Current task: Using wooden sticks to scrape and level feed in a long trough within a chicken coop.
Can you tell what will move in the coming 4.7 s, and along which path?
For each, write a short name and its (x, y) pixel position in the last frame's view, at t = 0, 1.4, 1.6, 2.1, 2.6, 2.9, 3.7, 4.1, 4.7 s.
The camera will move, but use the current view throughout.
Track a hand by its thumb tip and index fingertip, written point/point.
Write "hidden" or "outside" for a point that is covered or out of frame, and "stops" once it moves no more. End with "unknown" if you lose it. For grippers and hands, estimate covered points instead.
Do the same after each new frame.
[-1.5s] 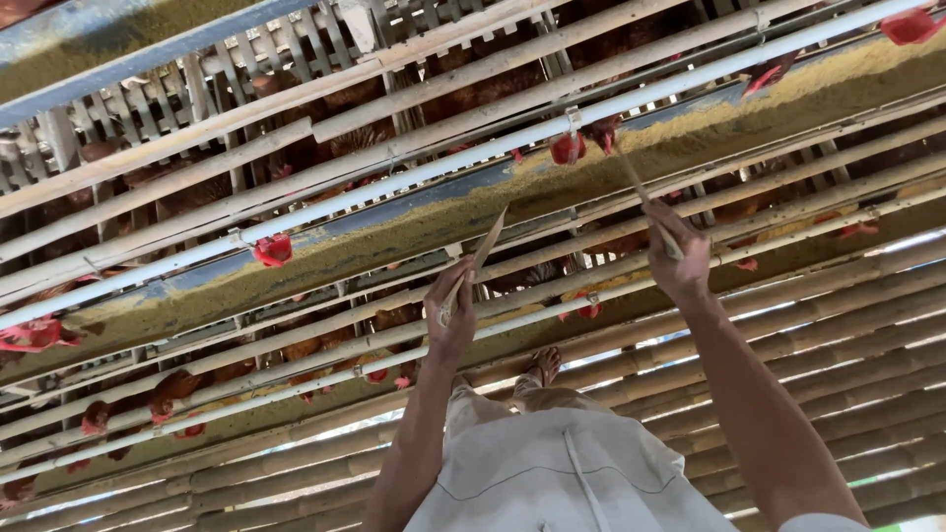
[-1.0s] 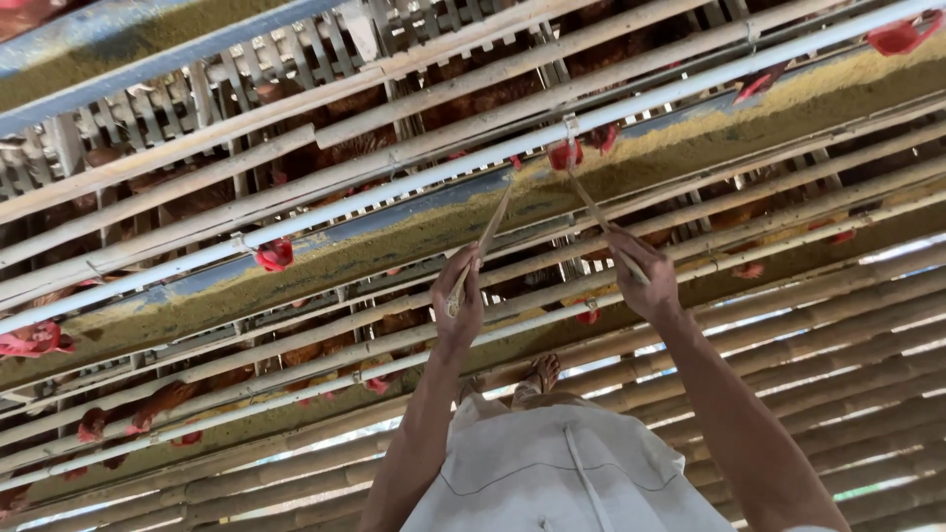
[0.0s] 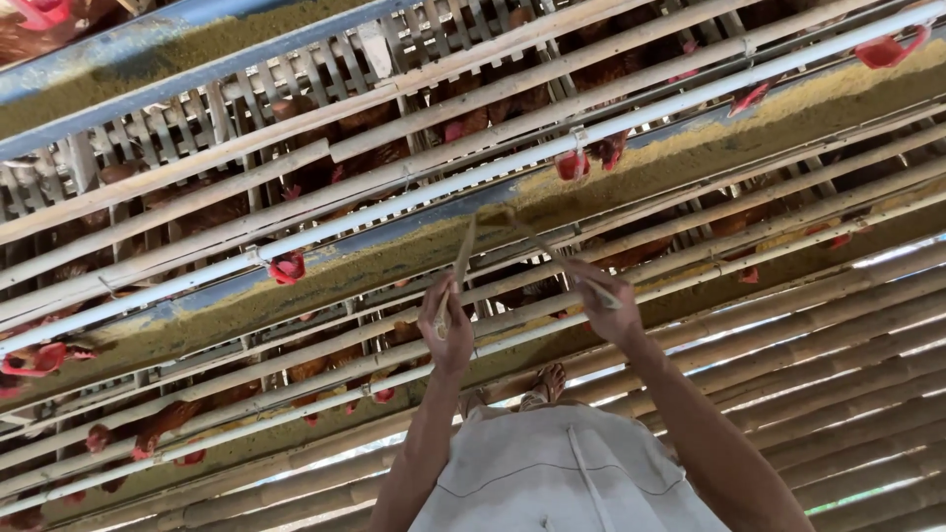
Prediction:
flat wooden stick: (460, 270) (323, 332) (300, 344) (325, 340) (389, 312) (337, 332) (221, 381) (276, 357) (291, 352)
flat wooden stick: (565, 263) (387, 320) (341, 340) (380, 329) (463, 305) (391, 326) (262, 365) (327, 343) (342, 335)
left hand: (449, 289)/(455, 273) (314, 346)/(319, 331) (294, 362)/(295, 348) (328, 356)/(328, 342) (388, 325)/(391, 311) (336, 348)/(338, 332) (218, 399)/(217, 385) (273, 376)/(273, 363) (284, 372)/(287, 360)
right hand: (577, 284)/(562, 269) (402, 341)/(380, 335) (355, 360)/(336, 354) (395, 351)/(380, 339) (467, 331)/(458, 325) (401, 360)/(389, 353) (283, 399)/(265, 393) (347, 378)/(340, 371) (358, 371)/(353, 369)

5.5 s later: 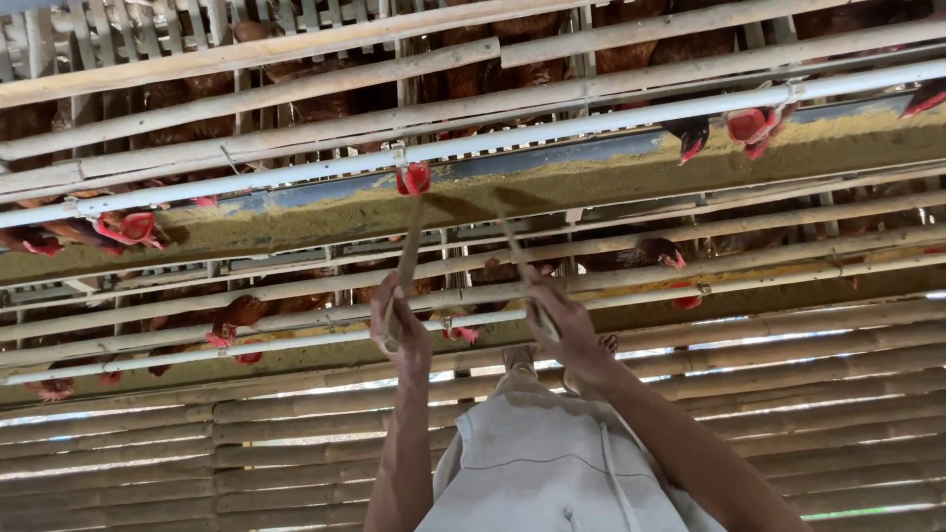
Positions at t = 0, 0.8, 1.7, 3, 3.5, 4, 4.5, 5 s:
flat wooden stick: (405, 272) (517, 261) (611, 228) (713, 227) (653, 247) (588, 251) (562, 256) (578, 247)
flat wooden stick: (523, 266) (623, 253) (712, 221) (832, 224) (721, 240) (664, 237) (670, 230) (671, 248)
left hand: (394, 293)/(394, 278) (516, 279)/(518, 269) (608, 226)/(615, 220) (701, 238)/(715, 223) (640, 259)/(654, 241) (579, 264)/(585, 249) (548, 272)/(558, 256) (566, 262)/(573, 248)
right hand: (525, 311)/(520, 303) (628, 300)/(628, 289) (728, 235)/(719, 224) (823, 252)/(816, 232) (716, 280)/(704, 264) (665, 278)/(647, 264) (666, 263)/(651, 252) (687, 279)/(671, 267)

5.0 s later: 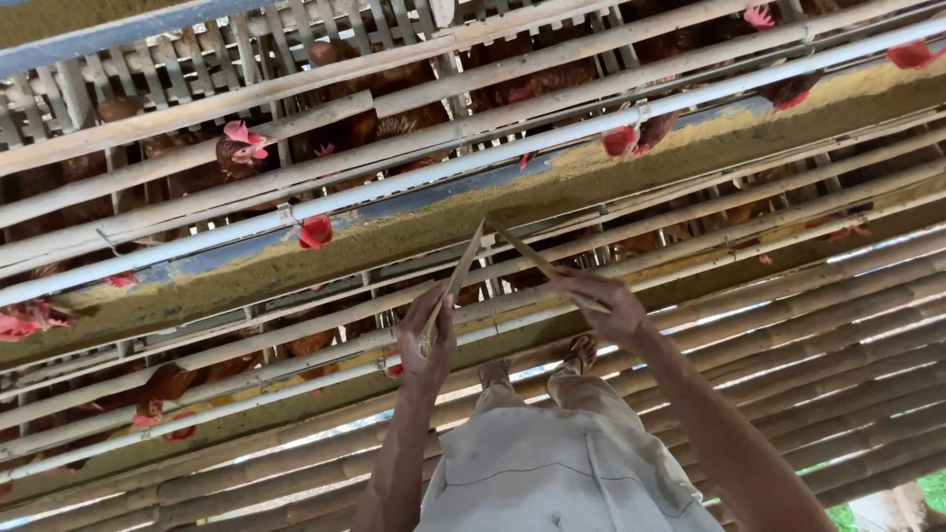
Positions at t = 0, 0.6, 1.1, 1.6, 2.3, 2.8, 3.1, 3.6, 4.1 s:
flat wooden stick: (455, 282) (548, 233) (652, 203) (698, 192) (673, 218) (625, 224) (603, 224) (610, 198) (557, 238)
flat wooden stick: (548, 267) (666, 207) (764, 177) (805, 177) (751, 191) (684, 204) (692, 201) (663, 249) (719, 214)
left hand: (445, 298)/(451, 284) (546, 230)/(551, 220) (648, 202)/(652, 192) (693, 195)/(702, 189) (666, 231)/(669, 215) (615, 235)/(622, 218) (591, 237)/(599, 221) (606, 209)/(612, 192) (549, 252)/(553, 233)
right hand: (568, 294)/(551, 285) (682, 214)/(666, 205) (785, 186)/(768, 178) (816, 194)/(796, 179) (751, 219)/(739, 201) (688, 242)/(673, 229) (690, 238)/(676, 221) (669, 268)/(655, 255) (727, 235)/(718, 220)

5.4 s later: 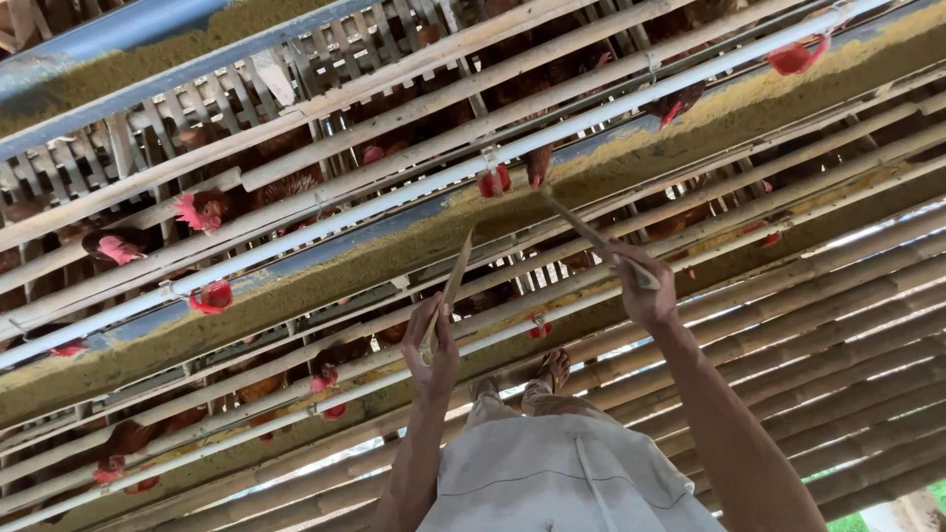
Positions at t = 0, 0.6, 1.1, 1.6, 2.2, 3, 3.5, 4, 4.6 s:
flat wooden stick: (449, 293) (466, 288) (472, 285) (414, 289) (441, 264) (459, 268) (468, 265) (511, 251) (549, 236)
flat wooden stick: (599, 241) (634, 228) (569, 247) (499, 260) (572, 236) (596, 227) (611, 212) (632, 213) (695, 190)
left hand: (440, 309)/(441, 294) (458, 305)/(461, 287) (466, 299)/(469, 283) (408, 305)/(411, 290) (435, 278)/(437, 263) (452, 282)/(455, 265) (463, 268)/(473, 254) (504, 252)/(511, 238) (545, 235)/(556, 223)
right hand: (608, 260)/(598, 251) (644, 247)/(638, 235) (577, 275)/(560, 261) (524, 292)/(502, 283) (578, 259)/(562, 245) (609, 246)/(598, 234) (628, 220)/(606, 212) (658, 232)/(630, 222) (684, 204)/(661, 197)

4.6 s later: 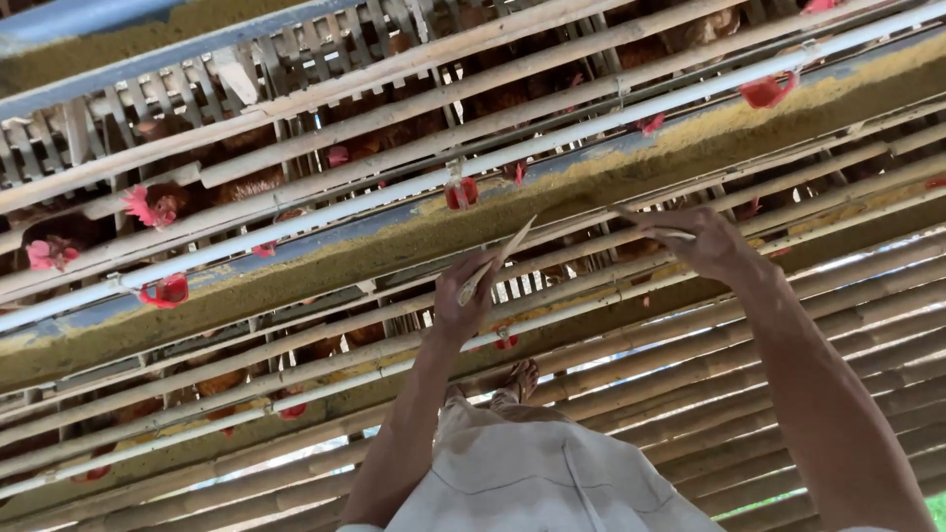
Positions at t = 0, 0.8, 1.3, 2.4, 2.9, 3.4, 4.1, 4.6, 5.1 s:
flat wooden stick: (497, 260) (486, 283) (431, 298) (356, 316) (345, 332) (321, 320) (272, 342) (313, 333) (440, 303)
flat wooden stick: (647, 223) (663, 217) (605, 240) (474, 291) (381, 307) (394, 307) (348, 330) (386, 317) (528, 283)
left hand: (493, 260)/(505, 248) (482, 298)/(490, 280) (423, 310)/(431, 291) (350, 326)/(365, 313) (354, 332)/(354, 317) (322, 316)/(324, 309) (264, 344)/(283, 334) (299, 338)/(312, 331) (429, 310)/(441, 297)
right hand: (637, 237)/(614, 227) (668, 230)/(649, 214) (616, 260)/(600, 249) (483, 319)/(472, 316) (384, 314)/(372, 314) (402, 317)/(394, 318) (362, 350)/(344, 344) (400, 341)/(382, 335) (544, 310)/(533, 300)

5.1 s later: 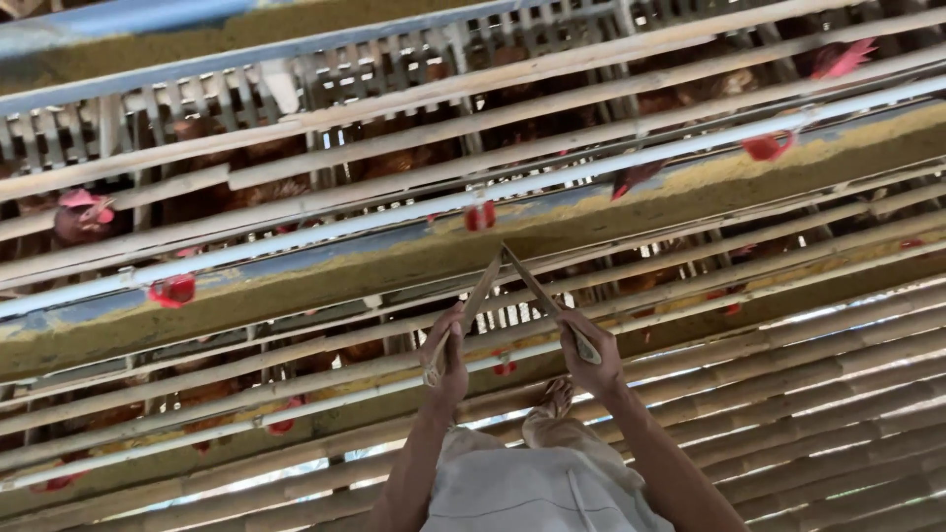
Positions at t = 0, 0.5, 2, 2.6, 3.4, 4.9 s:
flat wooden stick: (466, 316) (567, 277) (532, 288) (559, 294) (527, 308) (578, 287)
flat wooden stick: (550, 303) (652, 265) (658, 257) (631, 266) (660, 251) (682, 282)
left hand: (455, 322)/(466, 310) (559, 286)/(568, 275) (530, 300)/(540, 283) (557, 308)/(561, 288) (525, 323)/(530, 305) (571, 305)/(580, 290)
right hand: (564, 331)/(554, 320) (664, 288)/(651, 276) (671, 282)/(656, 272) (639, 296)/(620, 284) (663, 280)/(646, 264) (685, 293)/(673, 273)

